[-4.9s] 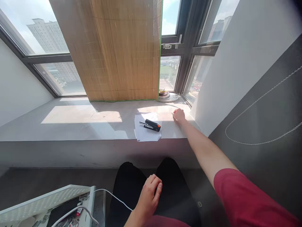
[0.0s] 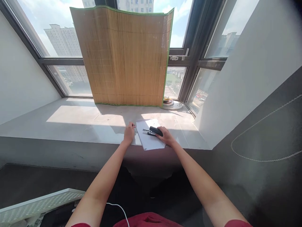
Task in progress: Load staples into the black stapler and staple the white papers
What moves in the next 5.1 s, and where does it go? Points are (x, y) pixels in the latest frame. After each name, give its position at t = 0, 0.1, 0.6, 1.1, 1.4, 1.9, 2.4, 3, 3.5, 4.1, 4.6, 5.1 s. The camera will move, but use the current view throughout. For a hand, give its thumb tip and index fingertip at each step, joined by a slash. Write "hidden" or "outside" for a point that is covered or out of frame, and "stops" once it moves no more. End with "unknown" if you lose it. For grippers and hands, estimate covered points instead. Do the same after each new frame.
black stapler with orange button: (155, 132) (156, 130) (156, 131) (156, 131) (158, 129) (161, 131) (167, 124) (168, 125) (166, 123) (165, 122) (162, 121) (162, 122)
small strip of staples: (134, 126) (140, 124) (147, 130) (148, 131) (148, 129) hidden hidden hidden hidden hidden hidden hidden
left hand: (133, 126)/(135, 126) (139, 126)/(141, 126) (148, 130)/(150, 131) (149, 131)/(150, 131) (148, 130)/(148, 129) (155, 136)/(157, 123) (143, 125)/(141, 123) (137, 125)/(139, 123) (149, 120)/(150, 119) (156, 130)/(162, 127) stops
right hand: (157, 134)/(156, 130) (157, 133)/(156, 130) (157, 134)/(157, 131) (157, 134)/(157, 130) (159, 132)/(159, 128) (160, 133)/(160, 129) (166, 126)/(167, 123) (167, 126)/(167, 123) (164, 125)/(163, 122) (163, 123)/(160, 120) (162, 120)/(158, 118) (161, 121)/(157, 120)

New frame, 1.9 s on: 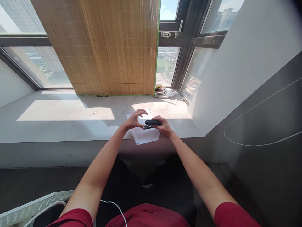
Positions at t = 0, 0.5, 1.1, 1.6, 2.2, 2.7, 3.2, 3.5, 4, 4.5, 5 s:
black stapler with orange button: (152, 124) (158, 115) (160, 116) (158, 113) (157, 113) (154, 112) (153, 113) (153, 114) (153, 113) (152, 114) (156, 111)
stack of white papers: (143, 129) (144, 127) (142, 127) (142, 126) (142, 124) stops
left hand: (146, 128)/(148, 115) (134, 118)/(131, 116) (127, 118)/(130, 115) (139, 111)/(141, 110) (148, 122)/(154, 118) stops
right hand: (151, 125)/(151, 121) (158, 118)/(159, 113) (159, 117)/(159, 114) (155, 116)/(155, 113) (155, 114)/(151, 111) (153, 111)/(149, 109) (152, 112)/(148, 111) (153, 113)/(148, 112) (153, 113)/(148, 112) (152, 113)/(148, 114) (155, 110)/(151, 109)

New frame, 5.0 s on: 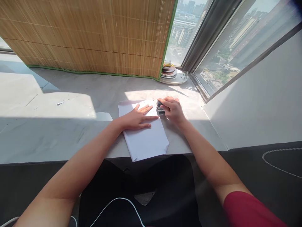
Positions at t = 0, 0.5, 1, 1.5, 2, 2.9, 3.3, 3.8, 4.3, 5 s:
black stapler with orange button: (162, 107) (166, 101) (141, 113) (175, 121) (161, 115) (132, 119) (146, 117) (143, 118) stops
stack of white papers: (143, 130) (143, 130) (143, 132) (175, 134) (159, 125) (130, 131) (143, 131) stops
left hand: (150, 126)/(157, 119) (151, 125)/(156, 116) (114, 92)/(117, 97) (89, 112)/(88, 106) (82, 118)/(85, 110) (74, 115)/(82, 113) (77, 118)/(82, 114) (133, 129)/(133, 118) (131, 126)/(129, 115) unknown
right hand: (161, 105)/(155, 103) (167, 103)/(167, 96) (142, 117)/(142, 113) (181, 111)/(178, 107) (160, 107)/(157, 101) (133, 110)/(136, 96) (153, 104)/(152, 103) (147, 124)/(145, 119) (156, 123)/(156, 124) (154, 125)/(153, 120)

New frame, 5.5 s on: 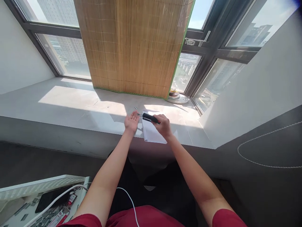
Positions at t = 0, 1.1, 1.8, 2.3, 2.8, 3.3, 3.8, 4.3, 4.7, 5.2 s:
black stapler with orange button: (151, 119) (153, 121) (154, 123) (154, 123) (154, 123) (154, 123) (154, 123) (157, 121) stops
small strip of staples: hidden (133, 121) (161, 110) (174, 112) stops
small strip of staples: (136, 108) (136, 108) (136, 108) (136, 108) (136, 108) (136, 111) (140, 112) (144, 114) (148, 118) (149, 120)
left hand: (127, 115)/(133, 110) (129, 115)/(137, 111) (131, 115)/(136, 114) (134, 118)/(131, 115) (132, 111)/(133, 109) (135, 112)/(136, 113) (137, 112)/(139, 114) (142, 115)/(146, 115) (146, 120)/(148, 119) (147, 121)/(148, 121)
right hand: (153, 121)/(151, 119) (151, 121)/(151, 118) (160, 111)/(158, 112) (176, 113)/(174, 112) (176, 122)/(175, 121) (176, 122)/(175, 122) (167, 120)/(168, 121) (158, 123)/(157, 119) stops

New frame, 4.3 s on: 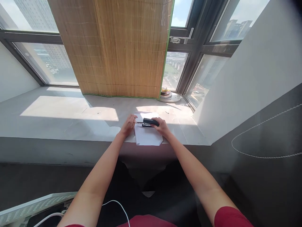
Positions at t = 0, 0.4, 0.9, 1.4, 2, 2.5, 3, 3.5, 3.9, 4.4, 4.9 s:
black stapler with orange button: (151, 123) (150, 124) (150, 124) (150, 124) (150, 124) (153, 123) (146, 126) (146, 126) (169, 123) (165, 122) (163, 119)
small strip of staples: (136, 117) (140, 122) (141, 123) (141, 123) (141, 123) hidden hidden hidden hidden hidden hidden
left hand: (134, 119)/(138, 119) (139, 123)/(141, 122) (140, 125)/(141, 124) (141, 124)/(141, 124) (140, 124)/(140, 125) (141, 125)/(141, 122) (141, 127)/(139, 121) (140, 124)/(140, 122) (137, 125)/(140, 121) (140, 127)/(142, 124) (152, 129)/(158, 125)
right hand: (151, 125)/(150, 121) (151, 127)/(150, 122) (151, 126)/(150, 122) (151, 126)/(150, 122) (150, 126)/(150, 123) (153, 125)/(152, 121) (146, 128)/(144, 123) (147, 128)/(146, 124) (169, 125)/(169, 120) (165, 123)/(163, 119) (162, 119)/(159, 117)

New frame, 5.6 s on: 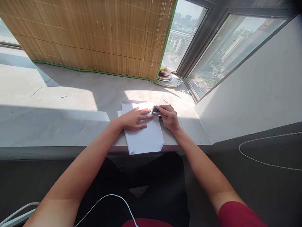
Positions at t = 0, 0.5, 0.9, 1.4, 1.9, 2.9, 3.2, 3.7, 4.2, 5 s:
black stapler with orange button: (159, 110) (158, 111) (157, 112) (162, 109) (163, 107) (165, 114) (167, 117) (134, 113) (114, 115) (139, 113)
stack of white papers: (142, 128) (142, 127) (142, 127) (142, 127) (142, 127) (166, 125) (167, 125) (133, 123) (114, 124) (138, 122)
left hand: (147, 127)/(155, 119) (147, 127)/(154, 119) (147, 126)/(155, 119) (146, 125)/(152, 120) (106, 107)/(104, 100) (104, 109)/(101, 102) (104, 109)/(100, 102) (97, 106)/(98, 103) (87, 104)/(89, 101) (96, 104)/(95, 106)
right hand: (160, 111)/(154, 106) (159, 112)/(152, 108) (158, 115)/(150, 110) (166, 108)/(162, 102) (165, 108)/(166, 101) (167, 116)/(167, 111) (172, 103)/(168, 100) (129, 103)/(127, 97) (121, 99)/(117, 95) (149, 110)/(145, 109)

